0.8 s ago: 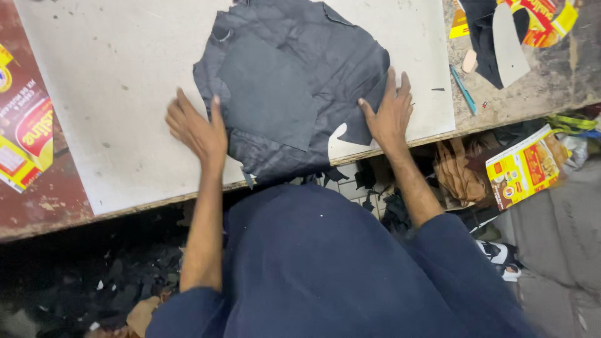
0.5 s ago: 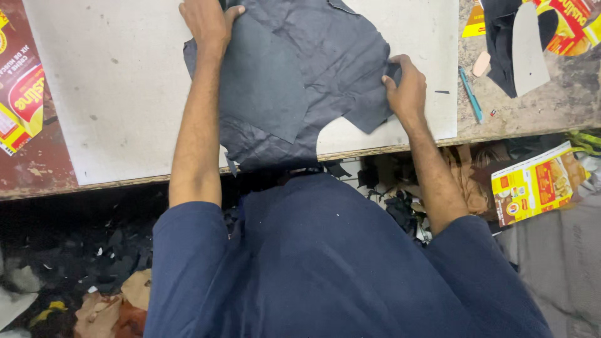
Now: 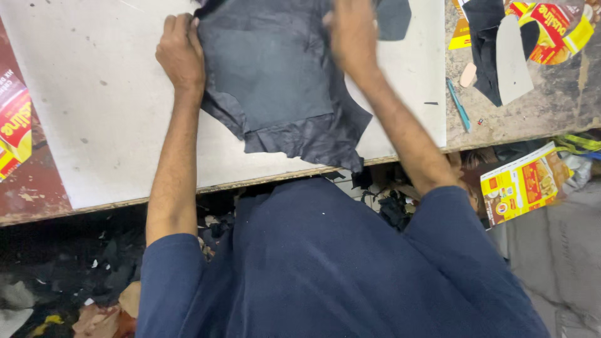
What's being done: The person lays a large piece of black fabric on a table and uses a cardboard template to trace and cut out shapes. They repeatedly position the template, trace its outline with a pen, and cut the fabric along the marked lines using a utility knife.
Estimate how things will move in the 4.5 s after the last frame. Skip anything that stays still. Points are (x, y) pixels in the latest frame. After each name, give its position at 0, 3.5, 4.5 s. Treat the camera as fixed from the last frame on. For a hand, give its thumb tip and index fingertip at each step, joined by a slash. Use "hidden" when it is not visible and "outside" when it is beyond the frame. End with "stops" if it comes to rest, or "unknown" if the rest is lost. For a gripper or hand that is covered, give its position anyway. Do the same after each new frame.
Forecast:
large black leather piece: (286, 70) (301, 97) (301, 97)
gray-green leather panel: (268, 70) (425, 109) (425, 109)
yellow and red cardboard template: (11, 117) (150, 103) (330, 132)
left hand: (193, 19)/(190, 20) (116, 127)/(84, 114) (293, 103)/(300, 81)
right hand: (333, 20)/outside (418, 160)/(428, 141) (364, 159)/(365, 148)

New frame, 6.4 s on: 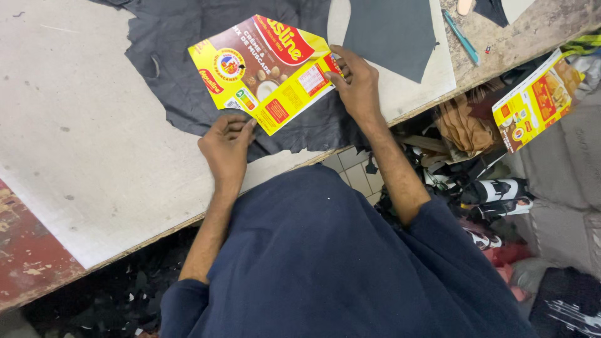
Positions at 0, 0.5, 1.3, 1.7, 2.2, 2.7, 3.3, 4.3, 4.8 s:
yellow and red cardboard template: (268, 73) (275, 85) (275, 88) (274, 86) (269, 87) (262, 79) (255, 75) (275, 73) (265, 82)
teal utility knife: (461, 38) (461, 38) (461, 38) (461, 38) (461, 38) (453, 23) (445, 18) (329, 106) (371, 49)
left hand: (252, 122)/(243, 116) (245, 126)/(233, 81) (249, 129)/(237, 93) (270, 117)/(263, 82) (280, 121)/(285, 74) (269, 117)/(281, 57) (264, 116)/(273, 55) (281, 118)/(297, 49) (275, 114)/(294, 61)
right hand: (326, 73)/(333, 46) (329, 79)/(334, 57) (318, 117)/(328, 89) (314, 115)/(320, 76) (308, 115)/(314, 72) (451, 34)/(454, 15) (442, 24)/(449, 15) (307, 132)/(296, 131) (345, 82)/(330, 85)

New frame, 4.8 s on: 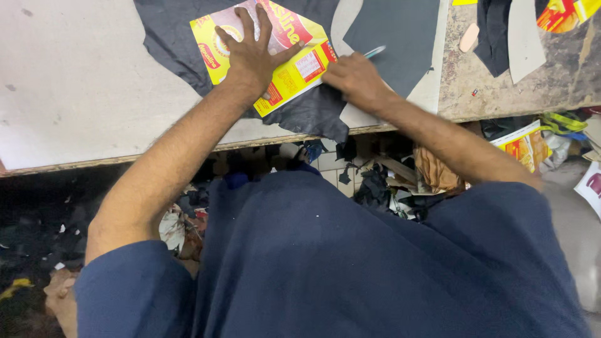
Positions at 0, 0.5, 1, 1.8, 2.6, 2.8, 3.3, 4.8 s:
yellow and red cardboard template: (265, 54) (267, 49) (266, 47) (270, 44) (271, 51) (274, 47) (267, 49) (291, 45)
teal utility knife: (371, 54) (351, 42) (329, 29) (277, 17) outside outside (371, 46) hidden
black leather scrap: (310, 115) (320, 105) hidden hidden hidden hidden hidden hidden
left hand: (265, 89)/(299, 44) (265, 91)/(301, 36) (267, 90)/(304, 34) (278, 55)/(277, 25) (265, 71)/(278, 39) (263, 68)/(278, 35) (259, 67)/(274, 29) (249, 49)/(271, 31)
right hand: (340, 81)/(326, 78) (347, 125)/(346, 122) (331, 32)/(331, 24) (290, 18)/(285, 7) (253, 6)/outside outside (330, 26)/(325, 20) (245, 101)/(243, 90)

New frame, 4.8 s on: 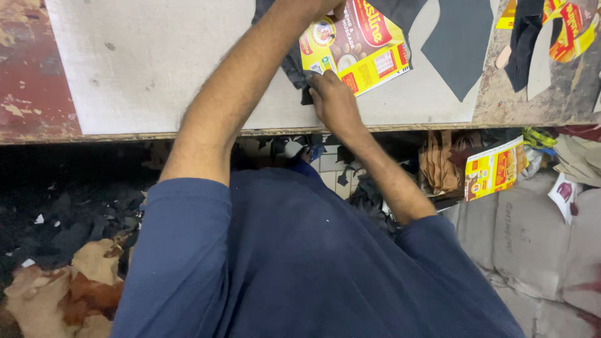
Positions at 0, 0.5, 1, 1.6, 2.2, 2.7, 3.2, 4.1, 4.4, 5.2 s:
gray-green leather panel: (459, 45) (459, 45) (459, 45) (459, 45) (459, 45) (459, 45) (459, 45) (464, 22) (446, 97) (489, 16)
yellow and red cardboard template: (355, 45) (353, 32) (353, 37) (354, 43) (336, 44) (338, 23) outside outside outside outside
teal utility knife: hidden hidden hidden (343, 114) (420, 80) stops
black leather panel: hidden hidden hidden hidden hidden (348, 69) (322, 55) (426, 41) (424, 41) (450, 57)
left hand: (315, 44)/(336, 30) (326, 22)/(329, 7) unknown
right hand: (312, 91)/(311, 80) (313, 69)/(305, 60) (323, 72)/(316, 63) (348, 120)/(347, 110) (371, 50)/(377, 35) (375, 41)/(380, 25) (341, 37)/(350, 17) (454, 45)/(474, 39) (452, 46)/(461, 44) (483, 54)/(490, 37)

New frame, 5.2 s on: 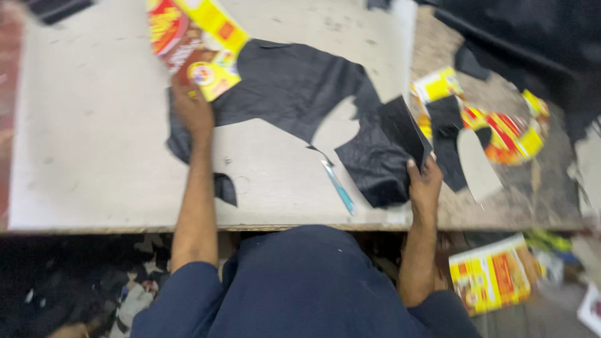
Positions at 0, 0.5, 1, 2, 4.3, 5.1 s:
gray-green leather panel: (404, 131) (384, 276) (323, 332) hidden (543, 226) hidden
yellow and red cardboard template: (195, 42) (209, 64) (222, 84) (541, 286) stops
black leather panel: (380, 164) (382, 276) (321, 331) hidden (528, 226) hidden
right hand: (409, 162)/(412, 148) (392, 287)/(401, 293) outside outside (559, 244)/(561, 247) unknown

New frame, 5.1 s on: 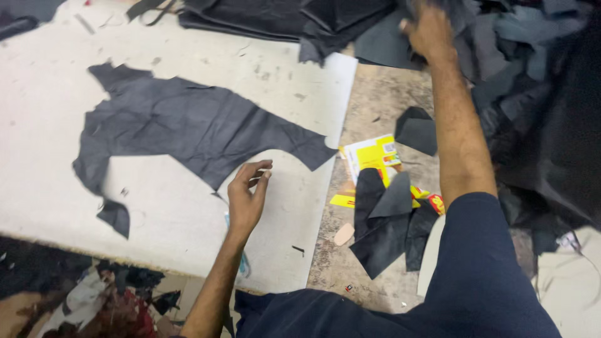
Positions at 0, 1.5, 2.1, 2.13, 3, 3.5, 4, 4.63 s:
large black leather piece: (183, 122) (228, 118) outside outside (125, 94) (372, 160) hidden hidden
teal utility knife: (243, 263) (285, 203) (291, 206) (290, 205) (291, 206) (295, 211) (297, 215) (325, 221)
left hand: (266, 173)/(268, 162) (138, 101)/(127, 101) unknown

